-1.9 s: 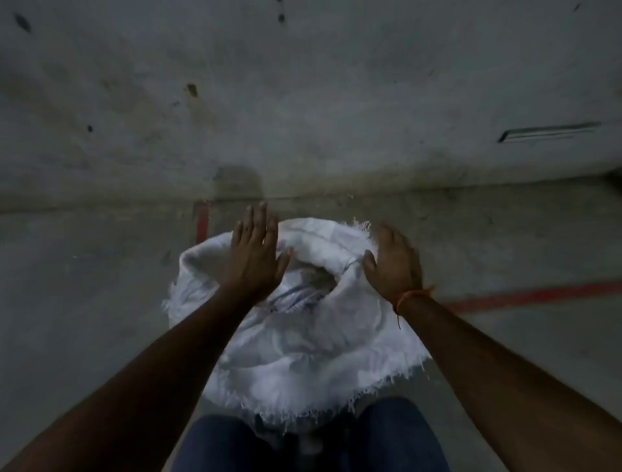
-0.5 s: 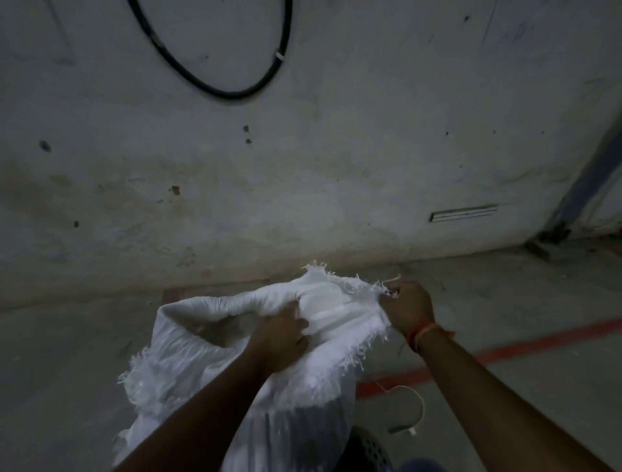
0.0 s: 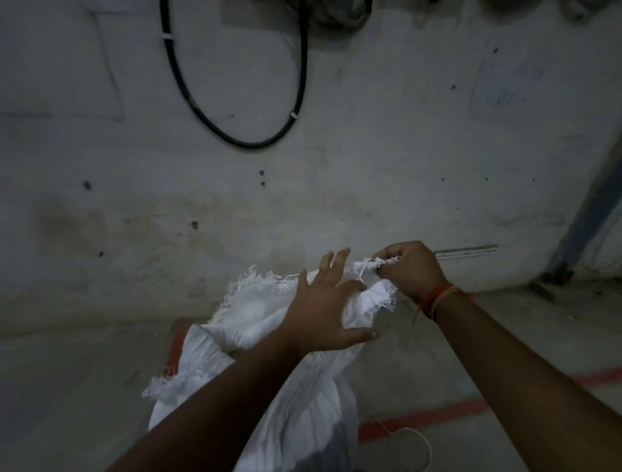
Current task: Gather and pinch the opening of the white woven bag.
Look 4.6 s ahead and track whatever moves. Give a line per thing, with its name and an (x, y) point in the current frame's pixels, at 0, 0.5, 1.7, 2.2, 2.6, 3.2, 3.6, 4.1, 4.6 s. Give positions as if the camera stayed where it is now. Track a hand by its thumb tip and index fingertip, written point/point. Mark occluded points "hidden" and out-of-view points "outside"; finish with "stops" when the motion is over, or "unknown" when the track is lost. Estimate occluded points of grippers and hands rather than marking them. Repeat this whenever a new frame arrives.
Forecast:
white woven bag: (287, 389) (288, 378) (285, 379) (283, 380) (278, 388) (274, 389) (271, 385) (264, 388) (264, 386)
left hand: (377, 332)/(365, 284) (348, 263)/(346, 260) (310, 281)/(293, 283) (313, 266)/(315, 257) (320, 275)/(323, 264) (274, 293)/(269, 294) (272, 287)/(270, 293) (278, 316)/(275, 280) (267, 283)/(269, 281)
right hand: (375, 271)/(372, 264) (364, 245)/(361, 241) (382, 274)/(374, 269) (336, 267)/(328, 253) (316, 283)/(314, 266) (339, 294)/(338, 280) (280, 304)/(287, 281) (302, 305)/(306, 284) (305, 301)/(304, 291)

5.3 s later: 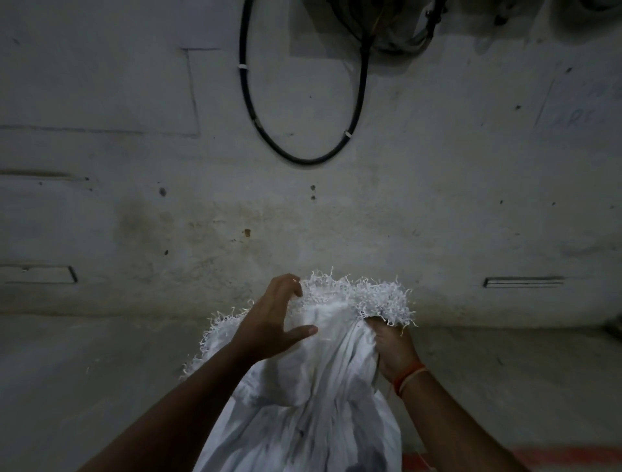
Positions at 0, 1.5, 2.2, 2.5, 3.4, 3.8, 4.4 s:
white woven bag: (311, 389) (306, 387) (307, 385) (307, 381) (313, 383) (308, 369) (294, 364)
left hand: (317, 329)/(304, 295) (317, 323)/(310, 297) (296, 297)/(295, 297) (313, 279)/(317, 264) (306, 326)/(306, 299) (309, 280)/(302, 279) (304, 296)/(307, 267)
right hand: (362, 317)/(359, 307) (348, 309)/(349, 296) (350, 311)/(351, 298) (353, 313)/(353, 300) (360, 328)/(353, 324) (341, 310)/(346, 303) (337, 312)/(340, 296)

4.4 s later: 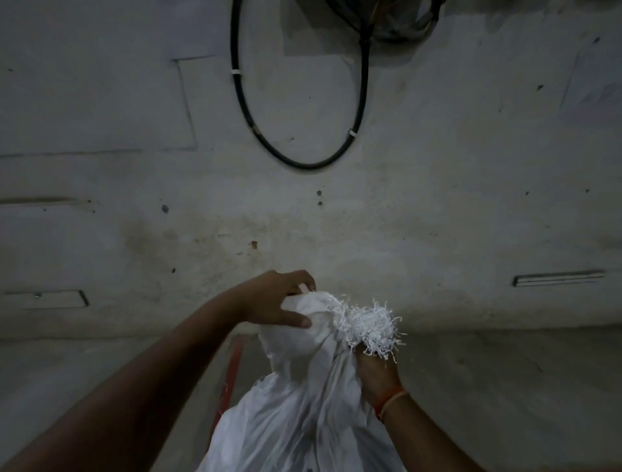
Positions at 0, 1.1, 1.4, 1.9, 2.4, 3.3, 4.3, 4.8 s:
white woven bag: (306, 404) (308, 397) (302, 395) (313, 400) (317, 435) (311, 407) (303, 427) (307, 433)
left hand: (313, 324)/(315, 288) (318, 276)/(323, 270) (319, 339)/(301, 295) (324, 338)/(319, 327) (341, 357)/(334, 344) (338, 399)/(324, 367) (322, 385)/(322, 389) (325, 394)/(318, 391)
right hand: (353, 336)/(355, 318) (316, 316)/(329, 295) (325, 308)/(325, 295) (295, 329)/(298, 317) (303, 412)/(330, 358) (311, 372)/(314, 362) (318, 442)/(321, 388) (309, 446)/(324, 395)

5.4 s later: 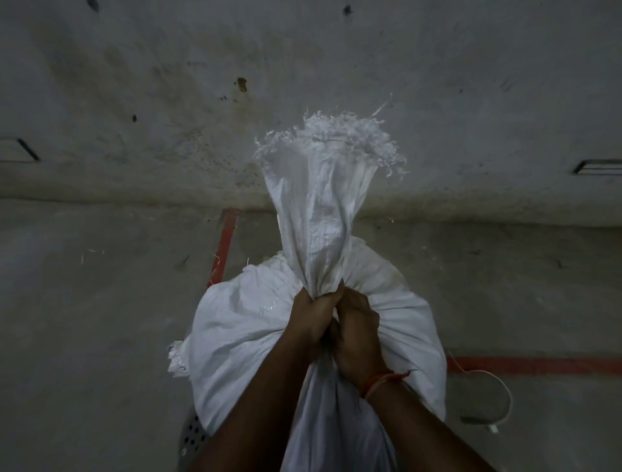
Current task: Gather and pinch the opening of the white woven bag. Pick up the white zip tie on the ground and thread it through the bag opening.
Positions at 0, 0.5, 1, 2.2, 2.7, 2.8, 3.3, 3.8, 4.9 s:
white woven bag: (316, 326) (314, 334) (312, 331) (313, 332) (313, 331) (313, 336) (302, 316) stops
white zip tie: (506, 388) (506, 388) (506, 388) (506, 388) (506, 388) (506, 388) (506, 388) (506, 388) (506, 355)
left hand: (344, 278)/(334, 275) (350, 285)/(339, 276) (331, 281)/(313, 281) (333, 284)/(327, 286) (349, 295)/(312, 269) (343, 301)/(293, 267) (448, 320)/(452, 303) (509, 377)/(510, 370) (509, 407)/(505, 395)
right hand: (327, 310)/(326, 288) (322, 298)/(326, 296) (333, 331)/(336, 289) (332, 317)/(332, 294) (337, 319)/(347, 282) (339, 318)/(355, 281) (485, 326)/(493, 292) (550, 401)/(555, 388) (509, 406)/(505, 389)

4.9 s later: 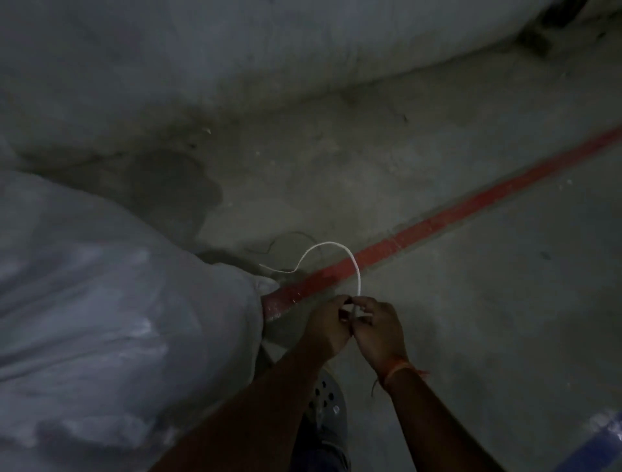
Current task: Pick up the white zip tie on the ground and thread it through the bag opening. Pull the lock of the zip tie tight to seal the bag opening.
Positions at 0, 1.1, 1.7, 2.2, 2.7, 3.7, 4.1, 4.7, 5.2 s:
white woven bag: (107, 326) (59, 359) (81, 340) (10, 359) outside outside outside outside outside
white zip tie: (351, 255) (54, 151) (80, 166) (51, 160) (55, 148) hidden hidden hidden outside
left hand: (354, 322)/(354, 304) outside outside unknown
right hand: (356, 319)/(349, 300) outside (15, 285)/outside outside outside outside outside outside outside

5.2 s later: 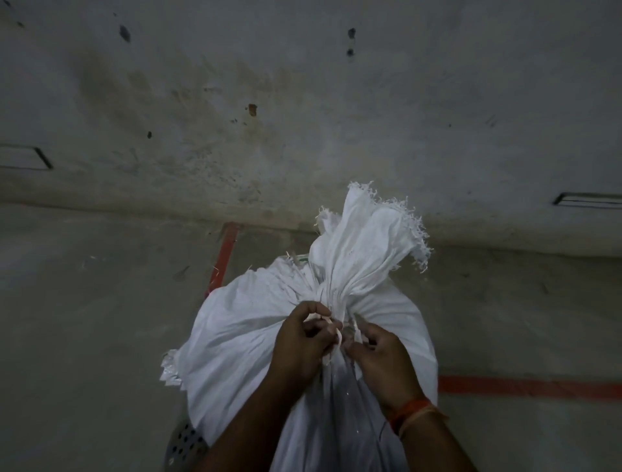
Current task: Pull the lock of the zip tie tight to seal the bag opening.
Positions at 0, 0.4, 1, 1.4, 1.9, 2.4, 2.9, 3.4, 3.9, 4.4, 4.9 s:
white zip tie: (337, 333) (330, 340) (322, 339) (333, 343) (333, 338) (334, 339) (333, 336) (335, 333) (334, 327) (336, 330) (326, 326)
left hand: (331, 334)/(326, 322) (331, 345)/(330, 316) (314, 330)/(316, 323) (330, 346)/(325, 336) (317, 322)/(308, 323) (319, 328)/(310, 326) (325, 328)/(316, 328) (328, 330)/(333, 330) (326, 320)/(339, 328) (323, 300)/(314, 303) (323, 327)/(317, 330)
right hand: (343, 341)/(337, 323) (335, 345)/(329, 319) (327, 350)/(330, 363) (336, 345)/(324, 347) (341, 344)/(330, 350) (341, 345)/(331, 344) (336, 345)/(325, 340) (335, 338)/(324, 327) (339, 346)/(322, 324) (347, 333)/(343, 335) (341, 336)/(335, 339)

